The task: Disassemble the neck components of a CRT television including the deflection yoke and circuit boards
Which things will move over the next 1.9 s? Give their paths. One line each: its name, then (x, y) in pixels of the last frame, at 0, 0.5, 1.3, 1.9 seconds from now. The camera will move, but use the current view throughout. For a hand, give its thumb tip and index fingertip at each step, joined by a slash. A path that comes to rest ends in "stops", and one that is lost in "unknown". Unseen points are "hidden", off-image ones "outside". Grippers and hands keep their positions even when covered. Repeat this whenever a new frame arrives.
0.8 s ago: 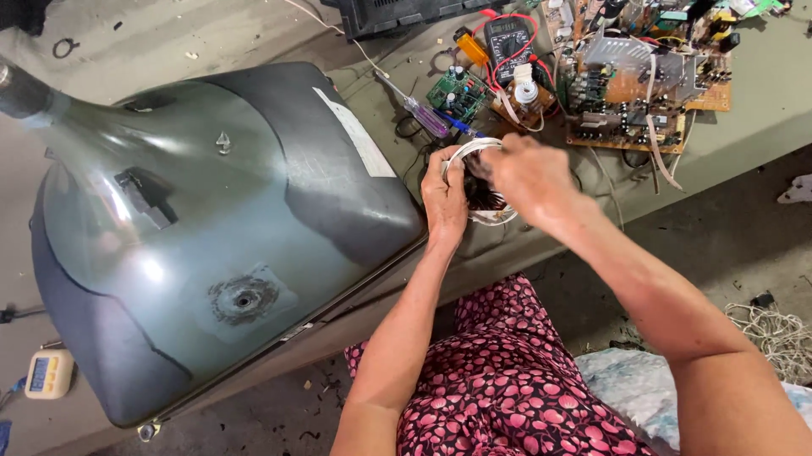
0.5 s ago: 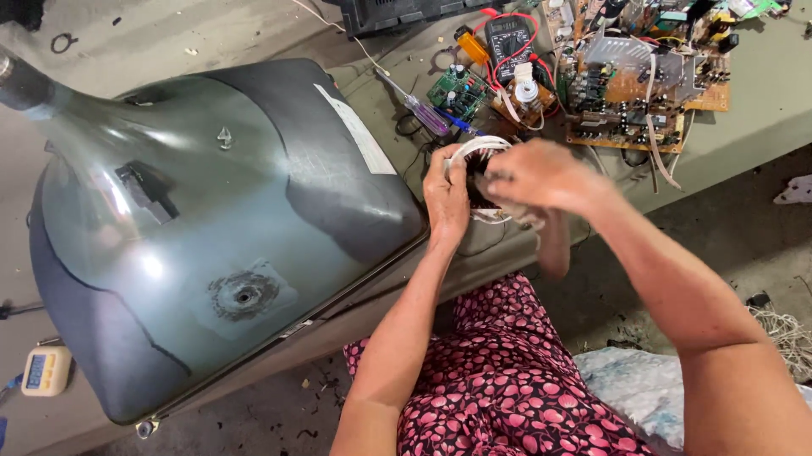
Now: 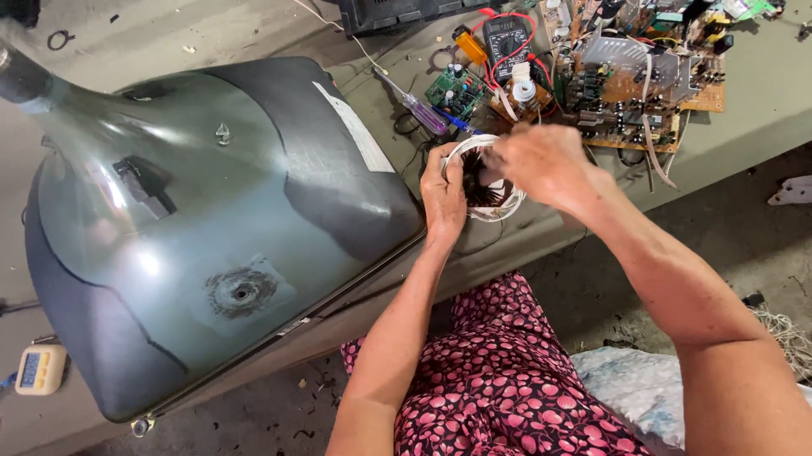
brown cleaning rag: (500, 170) (528, 203) (502, 168) (516, 207)
right hand: (506, 165)/(501, 162) (510, 168)/(514, 167) (497, 158)/(504, 135) (479, 180)/(478, 171)

